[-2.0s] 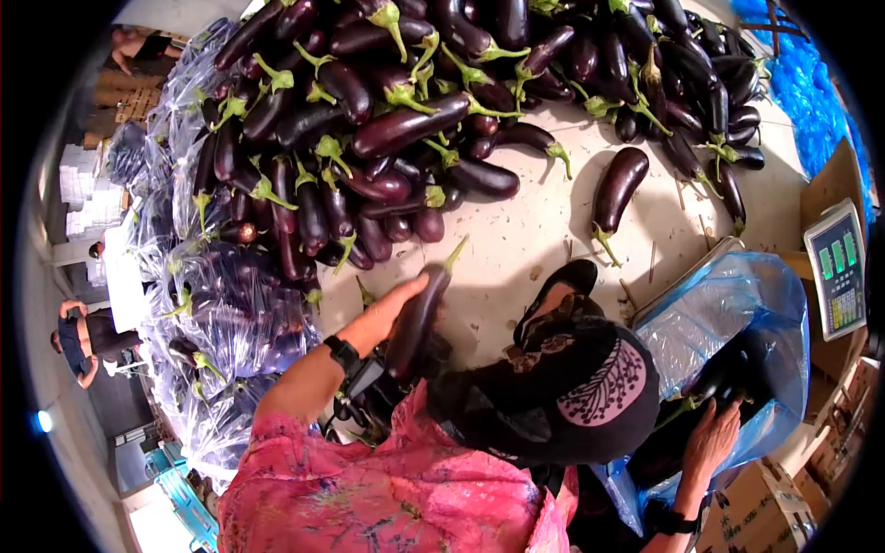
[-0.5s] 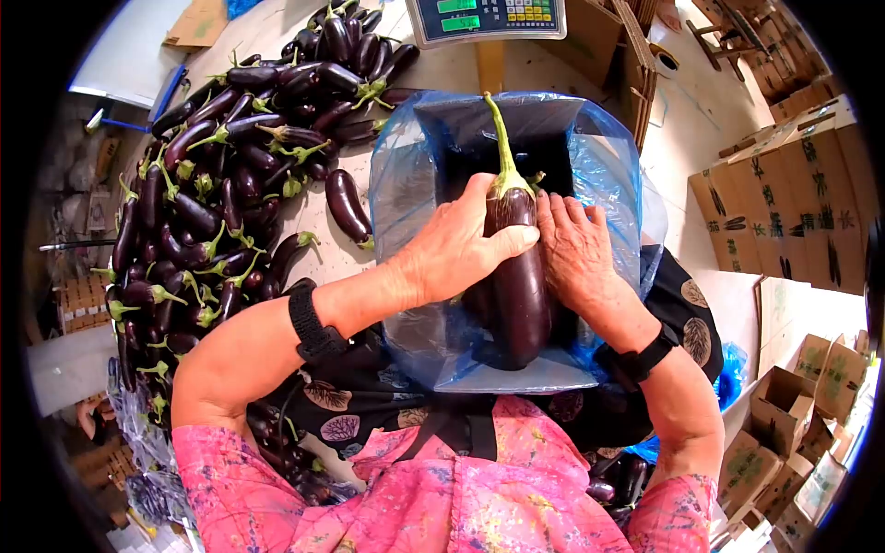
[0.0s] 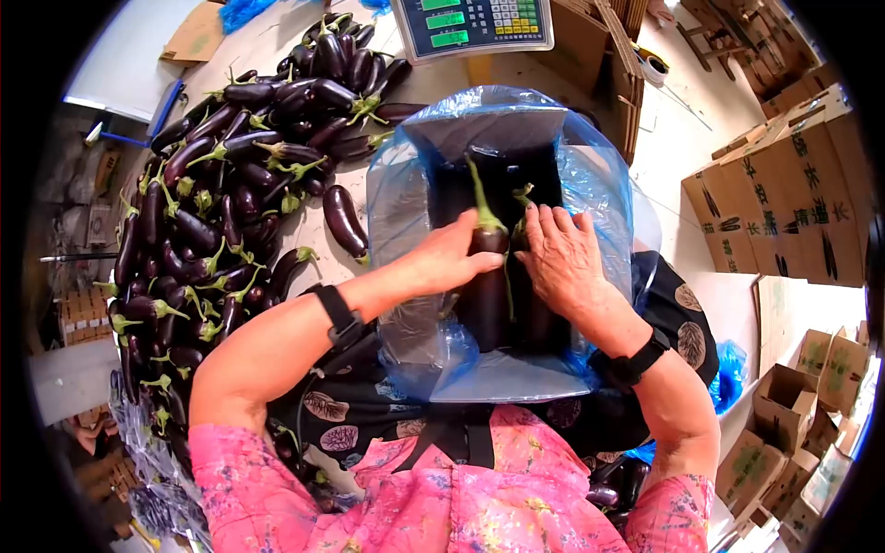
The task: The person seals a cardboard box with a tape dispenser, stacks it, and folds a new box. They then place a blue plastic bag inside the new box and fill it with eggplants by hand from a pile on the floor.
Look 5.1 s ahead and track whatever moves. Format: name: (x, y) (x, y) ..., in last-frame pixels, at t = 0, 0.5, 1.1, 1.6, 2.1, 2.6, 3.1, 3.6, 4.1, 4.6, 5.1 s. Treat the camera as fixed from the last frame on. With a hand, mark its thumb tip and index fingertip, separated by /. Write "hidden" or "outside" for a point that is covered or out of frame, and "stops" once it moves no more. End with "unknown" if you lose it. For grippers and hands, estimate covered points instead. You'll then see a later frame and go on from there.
purple eggplant with long straight stem: (485, 283) (496, 287) (491, 278) (490, 277) (473, 272) (423, 292) (440, 288) (448, 260) (466, 284) (464, 289) (467, 294)
large eggplant with bent stem: (536, 304) (536, 304) (536, 304) (536, 304) (536, 304) (536, 304) (536, 304) (536, 304) (536, 304) (536, 304) (543, 288)
left hand: (502, 260)/(479, 210) (509, 261)/(479, 225) (467, 236)/(458, 219) (487, 235)/(467, 197) (486, 238)/(473, 195) (427, 246)/(426, 188) (442, 227)/(444, 190) (442, 220)/(430, 159) (457, 243)/(443, 190) (452, 251)/(463, 216) (454, 266)/(471, 226)
right hand: (525, 253)/(535, 205) (528, 270)/(535, 211) (550, 265)/(553, 216) (540, 271)/(540, 223) (538, 266)/(536, 226) (470, 275)/(450, 262) (487, 271)/(469, 263) (498, 264)/(478, 257) (499, 262)/(486, 253) (506, 285)/(485, 256) (525, 243)/(523, 198)

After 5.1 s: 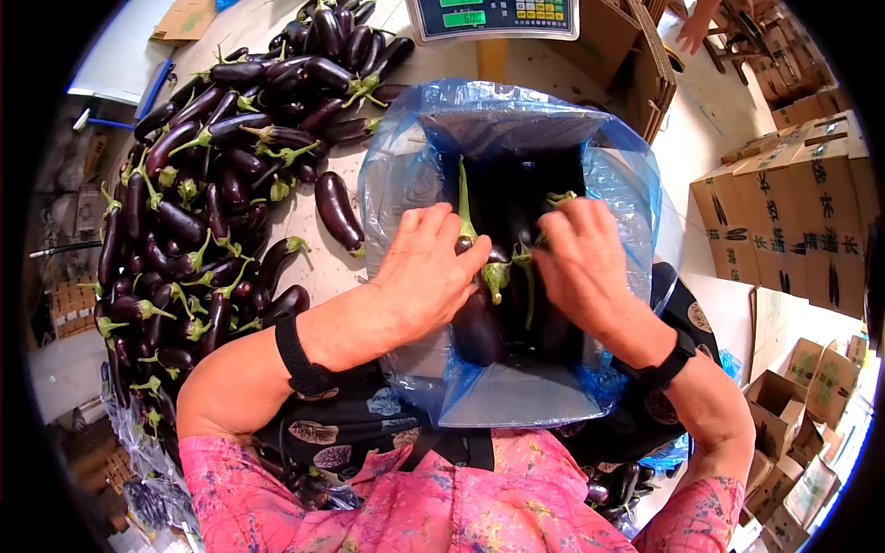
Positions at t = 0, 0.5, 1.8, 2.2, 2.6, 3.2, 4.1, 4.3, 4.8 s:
large eggplant with bent stem: (559, 307) (557, 307) (620, 347) (601, 308) (396, 203) (372, 296) hidden hidden hidden
left hand: (463, 279)/(485, 238) (462, 273)/(479, 233) (537, 285)/(538, 279) (533, 276)/(564, 239) (430, 225)/(437, 120) (356, 306)/(345, 284) (443, 276)/(478, 241) (495, 273)/(519, 239) (480, 233)/(492, 166)
right hand: (542, 257)/(545, 210) (566, 223)/(574, 206) (696, 191)/(664, 198) (666, 186)/(645, 191) (555, 206)/(562, 180) (517, 231)/(548, 227) (517, 286)/(513, 234) (514, 260)/(512, 216) (498, 241)/(497, 211)

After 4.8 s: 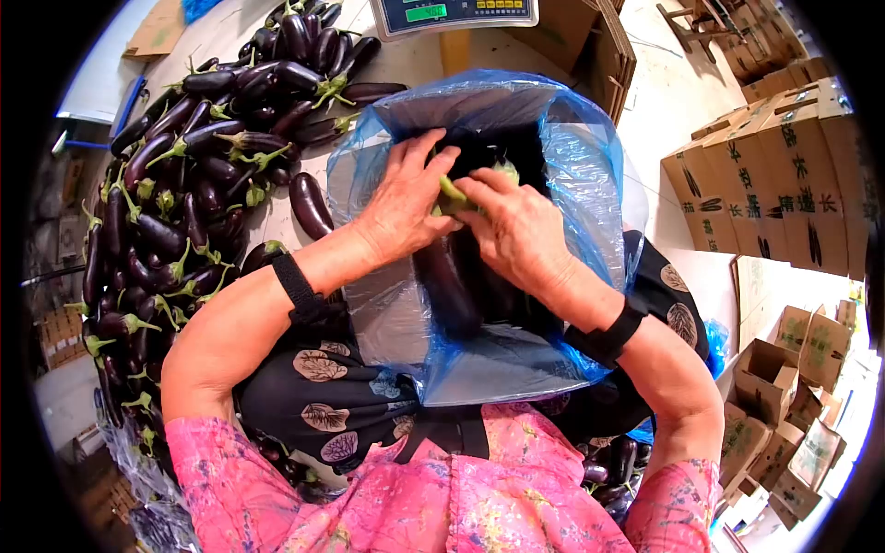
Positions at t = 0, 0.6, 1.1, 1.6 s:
purple eggplant with long straight stem: (444, 274) (345, 282) hidden hidden
dark eggplant with curved green stem: (491, 270) (483, 246) (476, 264) (473, 267)
left hand: (451, 214)/(458, 147) (286, 118)/(320, 33) (254, 222)/(265, 206) (393, 229)/(433, 148)
right hand: (468, 217)/(465, 188) (488, 172)/(488, 163) (479, 212)/(476, 189) (478, 214)/(475, 193)

